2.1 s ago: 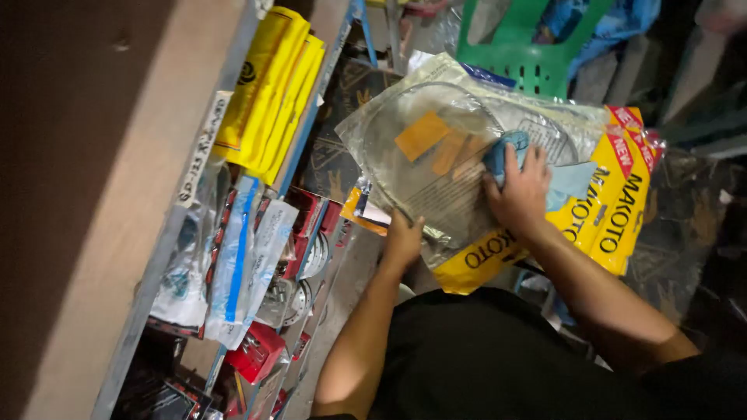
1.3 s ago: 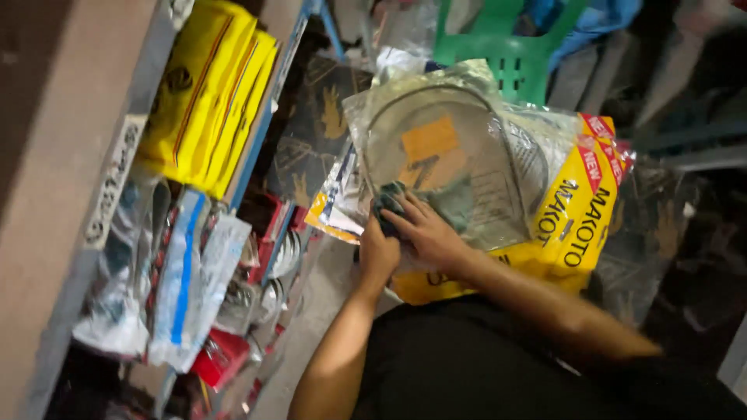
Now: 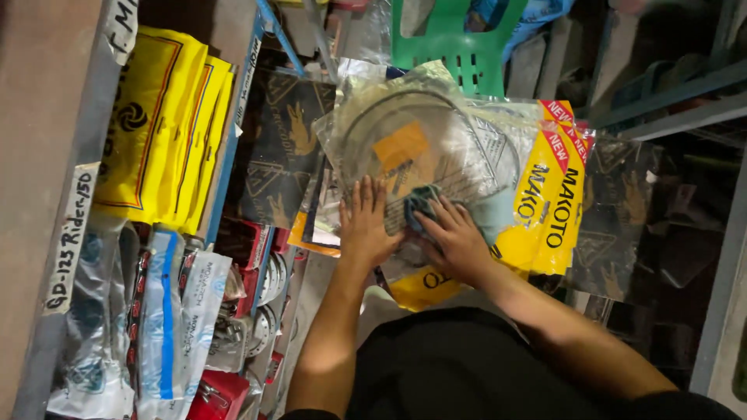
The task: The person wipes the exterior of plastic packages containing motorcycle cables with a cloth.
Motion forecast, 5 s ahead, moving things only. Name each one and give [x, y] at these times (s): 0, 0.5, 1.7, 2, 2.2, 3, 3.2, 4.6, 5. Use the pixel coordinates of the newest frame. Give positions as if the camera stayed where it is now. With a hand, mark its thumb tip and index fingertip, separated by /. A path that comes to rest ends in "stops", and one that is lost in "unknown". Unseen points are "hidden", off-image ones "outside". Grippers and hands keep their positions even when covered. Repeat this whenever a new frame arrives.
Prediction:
blue wiping cloth: [449, 210] [467, 129] [458, 220] [506, 211] [438, 242] [430, 188] [402, 204] [456, 263] [525, 232]
Makoto cable package with plain yellow header: [426, 181] [423, 191] [419, 173] [424, 173] [430, 173] [439, 227] [452, 227] [440, 185] [431, 195]
left hand: [405, 237]/[382, 183] [415, 245]/[393, 185] [399, 247]/[382, 182] [404, 241]/[383, 180] [392, 234]/[384, 179] [412, 276]/[401, 232] [404, 277]/[400, 244] [409, 232]/[391, 206] [408, 240]/[390, 207]
right hand: [420, 242]/[414, 214] [426, 148]/[431, 116] [444, 246]/[435, 229] [467, 222]/[471, 198] [409, 277]/[407, 264] [396, 194]/[393, 188] [372, 223]/[361, 215] [420, 284]/[419, 277] [485, 224]/[493, 207]

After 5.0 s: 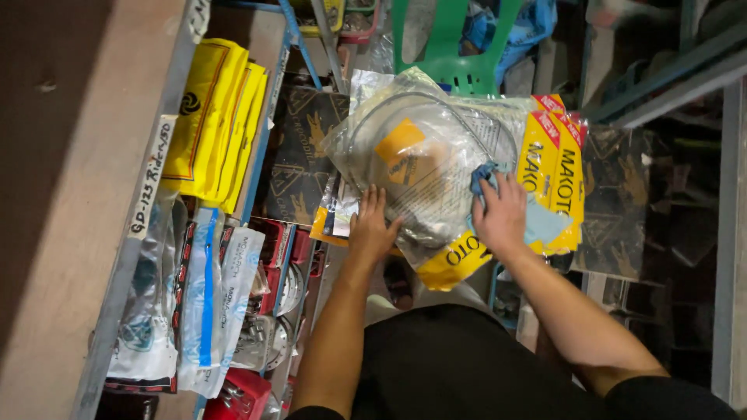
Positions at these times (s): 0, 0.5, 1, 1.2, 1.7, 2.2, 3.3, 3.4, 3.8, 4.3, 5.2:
blue wiping cloth: [514, 201] [427, 201] [396, 182] [395, 184] [414, 217] [491, 193] [409, 163] [432, 132] [376, 202] [480, 155] [425, 206]
Makoto cable package with plain yellow header: [420, 175] [418, 193] [432, 215] [443, 231] [422, 207] [421, 189] [460, 205] [463, 202] [468, 189] [432, 201] [389, 181]
left hand: [402, 220]/[383, 190] [392, 240]/[377, 211] [397, 271]/[386, 249] [398, 281]/[390, 257] [391, 273]/[379, 258] [415, 246]/[397, 232] [416, 281]/[411, 249] [412, 274]/[411, 246] [410, 266]/[409, 264] [401, 252]/[398, 253] [398, 251]/[396, 247]
right hand: [475, 198]/[480, 180] [398, 221]/[387, 200] [375, 201]/[362, 183] [365, 201]/[355, 179] [393, 249]/[381, 233] [458, 209]/[449, 190] [379, 190]/[377, 181] [396, 147]/[393, 131] [350, 237]/[344, 227] [437, 164]/[439, 147] [393, 234]/[390, 224]

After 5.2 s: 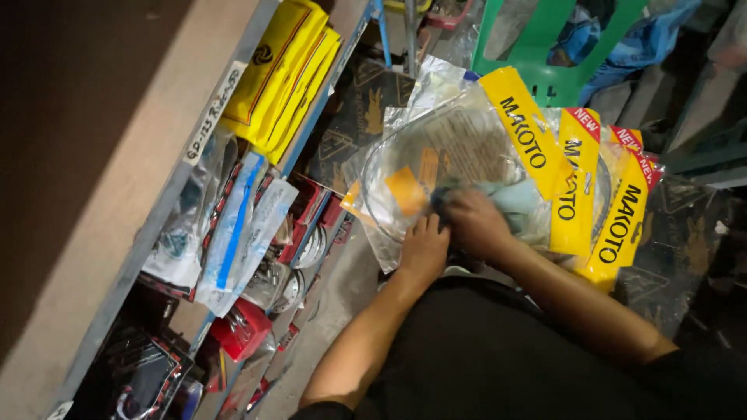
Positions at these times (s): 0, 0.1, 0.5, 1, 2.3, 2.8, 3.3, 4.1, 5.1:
blue wiping cloth: [484, 203] [483, 206] [530, 172] [495, 196] [482, 235] stops
Makoto cable package with plain yellow header: [455, 169] [454, 172] [445, 183] [432, 181] [334, 234] outside outside outside outside
left hand: [444, 238]/[443, 235] [441, 243]/[441, 241] [462, 256]/[451, 258] [430, 231]/[424, 248] [291, 319]/[244, 301] outside outside outside outside
right hand: [443, 221]/[443, 211] [447, 227]/[443, 213] [505, 183]/[506, 166] [479, 213]/[474, 195] [418, 211]/[431, 227] [196, 329]/[188, 310] [181, 372]/[147, 338] outside outside

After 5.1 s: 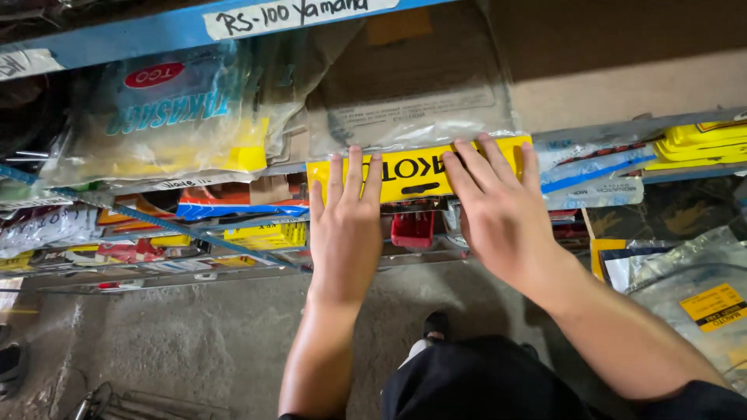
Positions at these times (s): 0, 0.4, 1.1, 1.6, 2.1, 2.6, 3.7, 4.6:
Makoto cable package with plain yellow header: [411, 93] [414, 90] [416, 93] [393, 92] stops
Makoto cable package with red NEW corner: [712, 327] [712, 327] [712, 327] [712, 327] [712, 327] [712, 327] outside outside
left hand: [365, 207]/[372, 156] [362, 201]/[380, 150] [366, 199]/[382, 149] [641, 285]/[666, 263] outside outside [627, 269]/[601, 247] [636, 298]/[626, 269]
right hand: [472, 202]/[454, 152] [467, 184]/[447, 145] [468, 173]/[447, 141] [621, 297]/[650, 256] outside outside outside [721, 314]/outside

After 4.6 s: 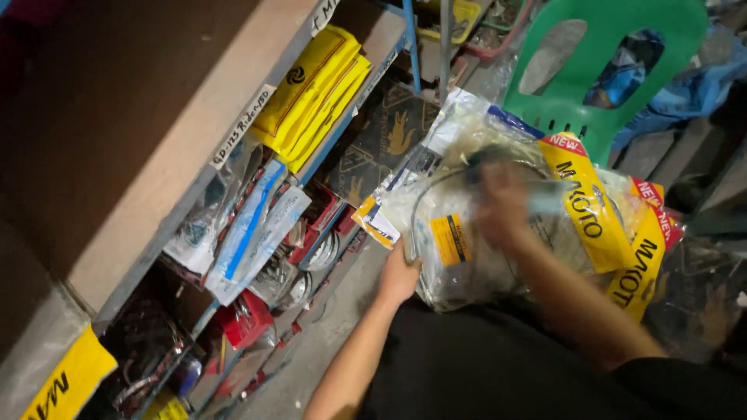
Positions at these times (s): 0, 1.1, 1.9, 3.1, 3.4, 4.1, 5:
blue wiping cloth: [514, 181] [500, 216] [578, 223] [538, 182] [599, 176] [622, 181] [659, 242]
Makoto cable package with red NEW corner: [514, 222] [500, 211] [494, 209] [534, 214] [528, 210] [525, 208] [533, 197]
left hand: [422, 258]/[403, 235] [405, 228]/[407, 230] [426, 254]/[408, 226] [463, 252]/[467, 220] [467, 250]/[471, 214] [467, 252]/[474, 214] [477, 250]/[477, 217]
right hand: [478, 203]/[482, 169] [473, 237]/[466, 213] [539, 229]/[547, 197] [493, 196]/[489, 180] [540, 184]/[554, 167] [566, 194]/[575, 162] [587, 237]/[609, 208]

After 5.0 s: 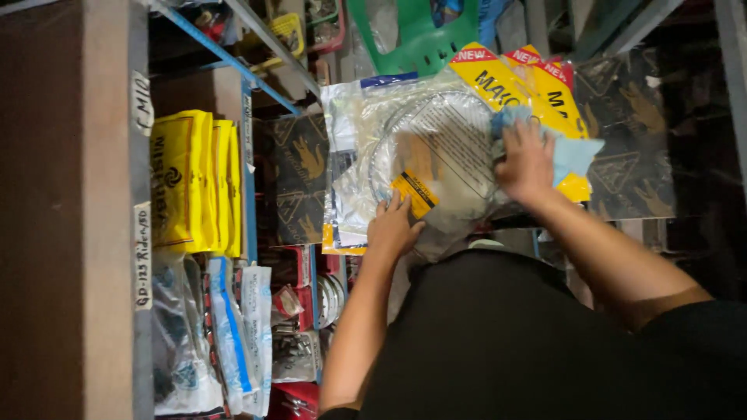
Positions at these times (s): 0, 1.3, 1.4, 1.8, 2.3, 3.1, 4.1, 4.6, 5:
blue wiping cloth: [543, 142] [457, 152] [492, 150] [491, 140] [444, 170] [452, 168] [482, 174] [461, 166] [446, 175]
Makoto cable package with red NEW corner: [444, 154] [446, 140] [446, 137] [433, 145] [442, 149] [439, 148] [434, 158] [433, 158] [417, 163]
left hand: [422, 225]/[407, 197] [406, 181]/[390, 172] [394, 154]/[370, 127] [368, 170]/[365, 162] [396, 213]/[385, 207] [420, 219]/[405, 189] [419, 221]/[401, 192] [423, 221]/[405, 191] [413, 212]/[396, 190]
right hand: [503, 163]/[505, 130] [436, 175]/[422, 150] [459, 174]/[452, 143] [465, 161]/[456, 134] [429, 198]/[409, 172] [424, 192]/[405, 178] [436, 168]/[450, 184] [453, 191]/[450, 166] [441, 179]/[433, 170]

